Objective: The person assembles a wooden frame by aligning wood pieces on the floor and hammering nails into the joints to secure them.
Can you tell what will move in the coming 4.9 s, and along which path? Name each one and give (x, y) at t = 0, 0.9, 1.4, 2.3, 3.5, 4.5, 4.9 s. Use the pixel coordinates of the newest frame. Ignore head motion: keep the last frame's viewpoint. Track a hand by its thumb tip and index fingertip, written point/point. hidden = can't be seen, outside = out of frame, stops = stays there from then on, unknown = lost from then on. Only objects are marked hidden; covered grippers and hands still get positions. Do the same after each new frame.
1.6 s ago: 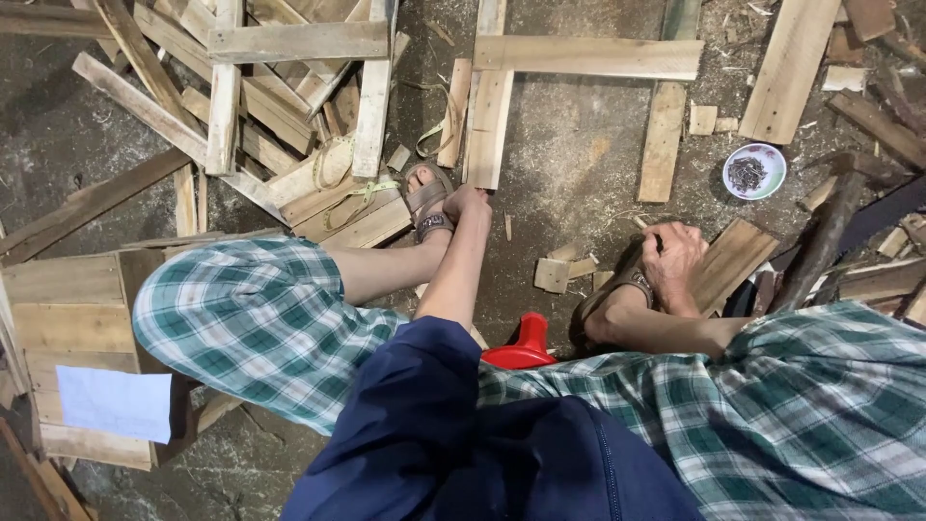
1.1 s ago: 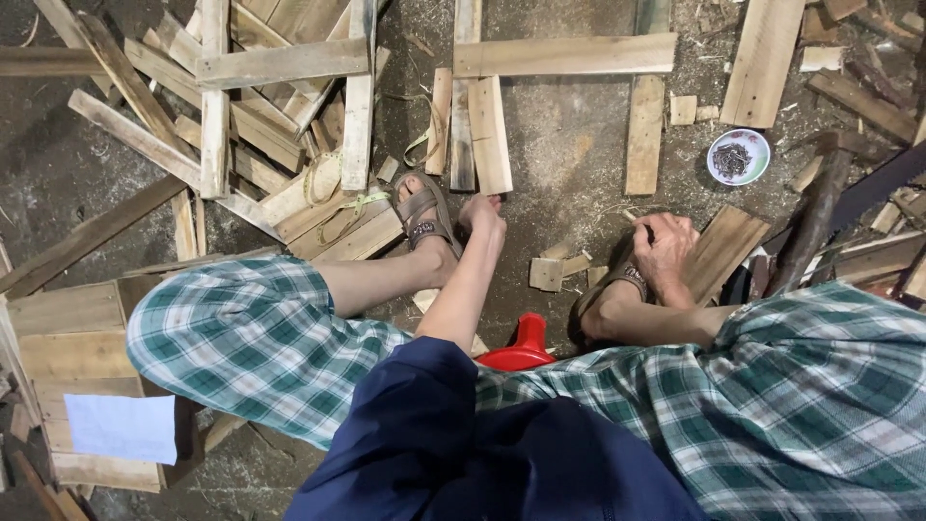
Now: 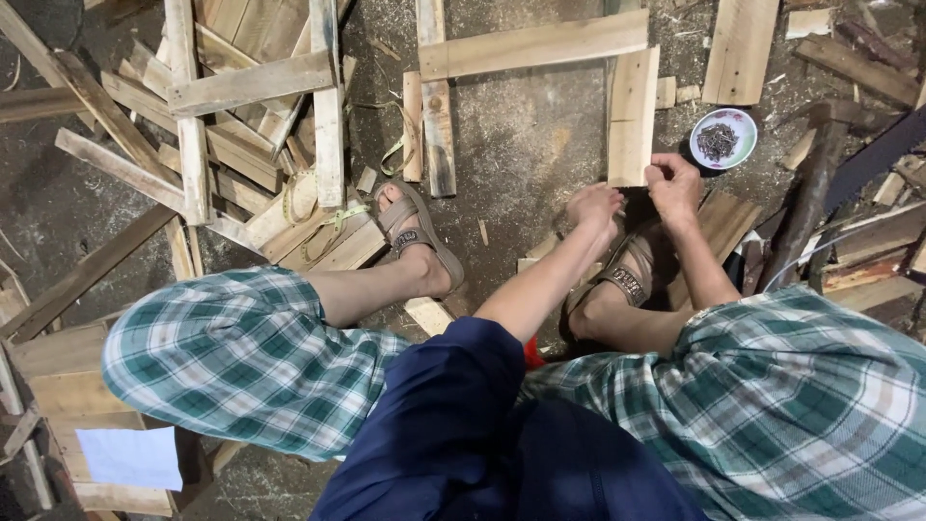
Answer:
left hand: (606, 189)/(604, 185) (617, 202)/(621, 204) (623, 204)/(619, 203) (611, 192)/(610, 191) (562, 121)/(546, 92) (503, 72)/(534, 18) (511, 69)/(533, 19)
right hand: (653, 167)/(652, 159) (660, 171)/(655, 158) (650, 176)/(652, 163) (641, 178)/(649, 166) stops

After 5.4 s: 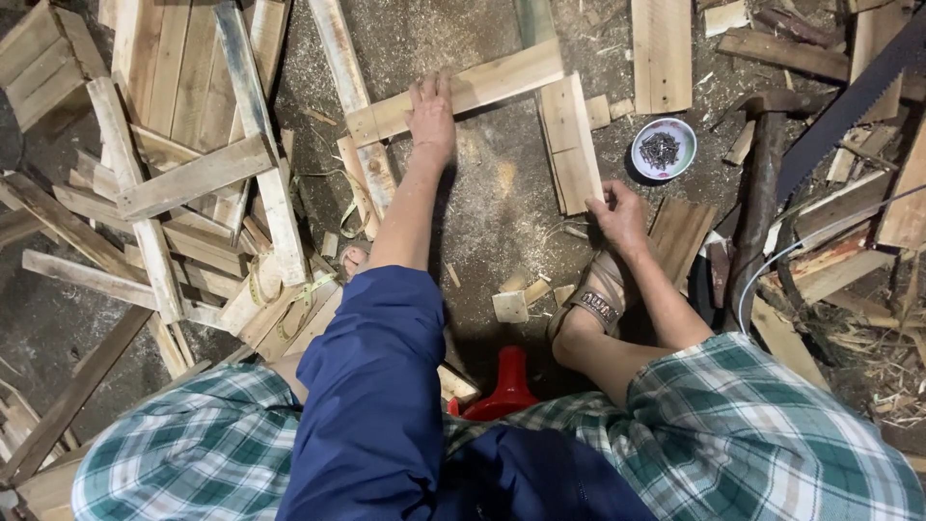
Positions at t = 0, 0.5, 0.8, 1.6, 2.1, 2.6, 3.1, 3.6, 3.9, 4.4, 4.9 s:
short wooden plank: (572, 143) (570, 144) (569, 146) (570, 147) (568, 146) (566, 147) (567, 151) (526, 197) (376, 160) (278, 231) (289, 220)
left hand: (438, 124)/(450, 71) (437, 122)/(446, 70) (429, 126)/(446, 70) (429, 125)/(446, 74) (432, 126)/(445, 72) (429, 128)/(444, 73) (422, 145)/(441, 71) (534, 224)/(531, 215) (370, 193)/(348, 166) (276, 248)/(275, 245) (280, 246)/(280, 238)
right hand: (589, 200)/(593, 195) (590, 200)/(594, 194) (589, 201)/(593, 193) (590, 200)/(594, 195) (590, 200)/(594, 196) (591, 203)/(595, 204) (585, 205)/(594, 207) (558, 250)/(557, 239) (557, 253)/(554, 242) stops

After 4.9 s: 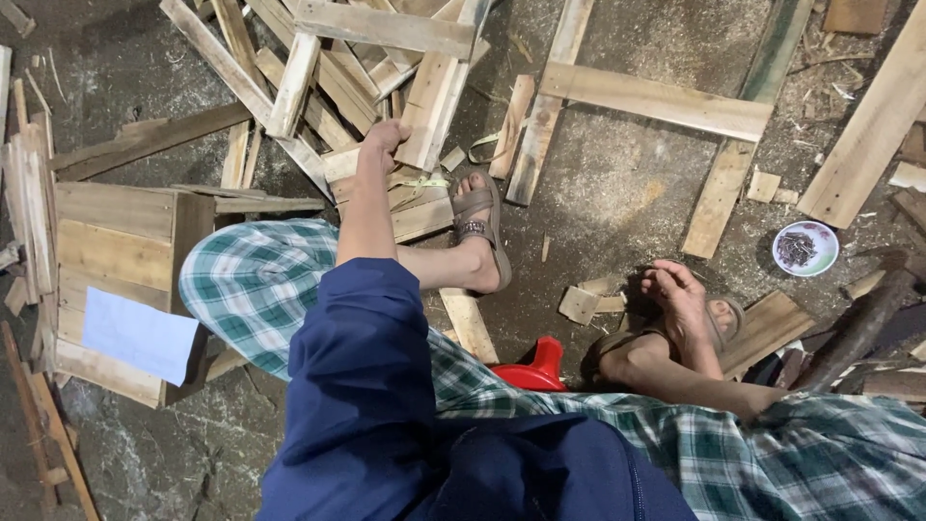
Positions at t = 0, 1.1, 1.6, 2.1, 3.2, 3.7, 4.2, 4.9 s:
short wooden plank: (430, 110) (436, 109) (435, 110) (435, 109) (511, 140) stops
left hand: (408, 126)/(410, 121) (412, 124)/(409, 116) (408, 142)/(402, 141) (419, 152)/(402, 143) (484, 178)/(479, 170) (493, 163)/(487, 158) (492, 187)/(479, 186) (500, 184)/(490, 187)

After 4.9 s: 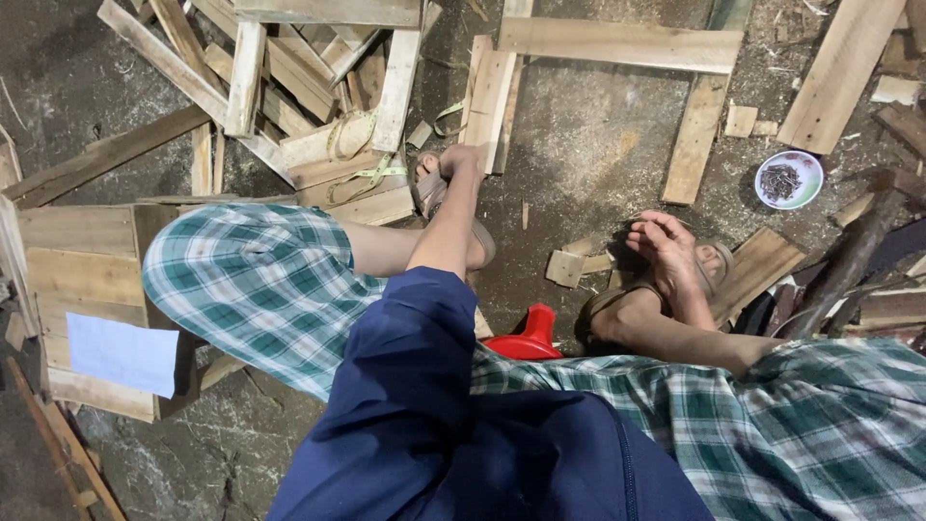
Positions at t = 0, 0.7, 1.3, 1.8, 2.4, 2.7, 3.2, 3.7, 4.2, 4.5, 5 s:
short wooden plank: (488, 111) (648, 140) (668, 133) (669, 130) (669, 128) (666, 128) (665, 127) (664, 128) (658, 172) (673, 181) outside
left hand: (476, 161)/(467, 165) (622, 184)/(619, 170) (655, 175)/(645, 168) (656, 168)/(641, 167) (653, 168)/(636, 165) (653, 168)/(638, 163) (653, 169)/(638, 164) (653, 171)/(639, 165) (633, 213)/(629, 203) (644, 222)/(639, 214) (649, 221)/(651, 216)
right hand: (647, 222)/(643, 213) (694, 222)/(690, 215) (706, 222)/(705, 216) (708, 223)/(708, 216) (705, 221)/(706, 213) (702, 219)/(704, 212) (704, 219)/(705, 211) (705, 219)/(706, 212) (680, 213)/(691, 206) (656, 233)/(672, 218) (911, 208)/outside

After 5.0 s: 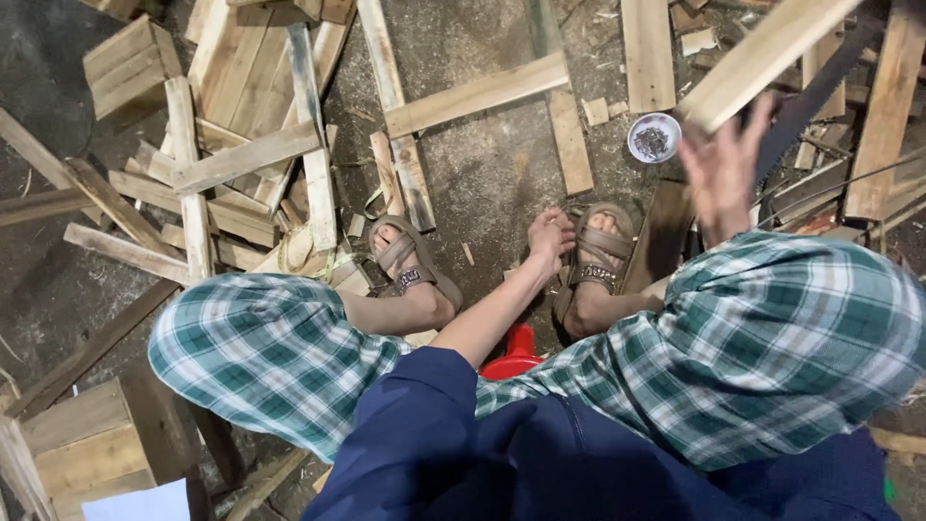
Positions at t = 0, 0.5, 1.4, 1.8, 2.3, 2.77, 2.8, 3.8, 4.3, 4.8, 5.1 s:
short wooden plank: (767, 51) (808, 14) stops
small bowl of nails: (654, 137) (654, 137) (619, 111) (608, 101) (611, 111) (608, 111) (608, 111) (611, 181) (613, 158) (622, 141) (623, 139)
left hand: (565, 217)/(565, 212) (578, 224)/(575, 215) (572, 85)/(583, 75) (579, 86)/(593, 64) (584, 92)/(600, 75) (582, 89)/(600, 77) (581, 91)/(599, 78) (610, 184)/(612, 175) (599, 141)/(600, 137) (605, 144)/(612, 137) (593, 152)/(614, 143)
right hand: (713, 120)/(747, 83) (677, 162)/(680, 155) (643, 111)/(644, 112) (637, 91)/(650, 69) (629, 89)/(633, 94) (627, 89)/(633, 99) (628, 89)/(632, 100) (613, 170)/(619, 176) (630, 147)/(623, 150) (642, 134)/(629, 123) (646, 132)/(631, 118)

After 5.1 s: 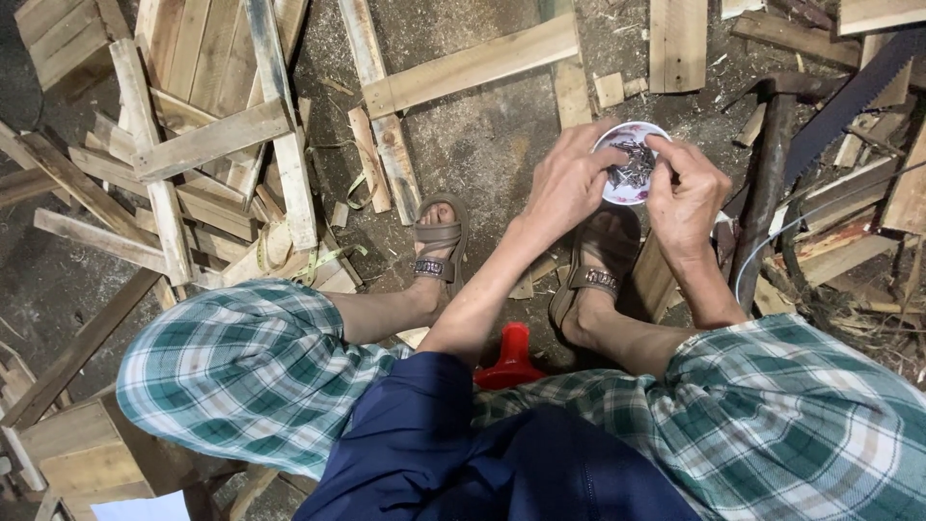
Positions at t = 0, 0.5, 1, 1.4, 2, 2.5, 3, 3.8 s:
small bowl of nails: (632, 164) (629, 166) (627, 172) (627, 169) (627, 169) (630, 171) (650, 162) (692, 136)
left hand: (596, 172)/(622, 165) (603, 156)/(612, 149) (608, 163)/(613, 163) (624, 158)/(627, 154) (618, 153)/(621, 151) (573, 131)/(579, 126) (555, 137)/(556, 123) (560, 142)/(554, 118)
right hand: (661, 156)/(644, 140) (658, 161)/(640, 142) (659, 168)/(638, 151) (666, 163)/(642, 146) (665, 166)/(643, 147) (664, 170)/(643, 150) (677, 169)/(664, 149) (692, 151)/(700, 129)

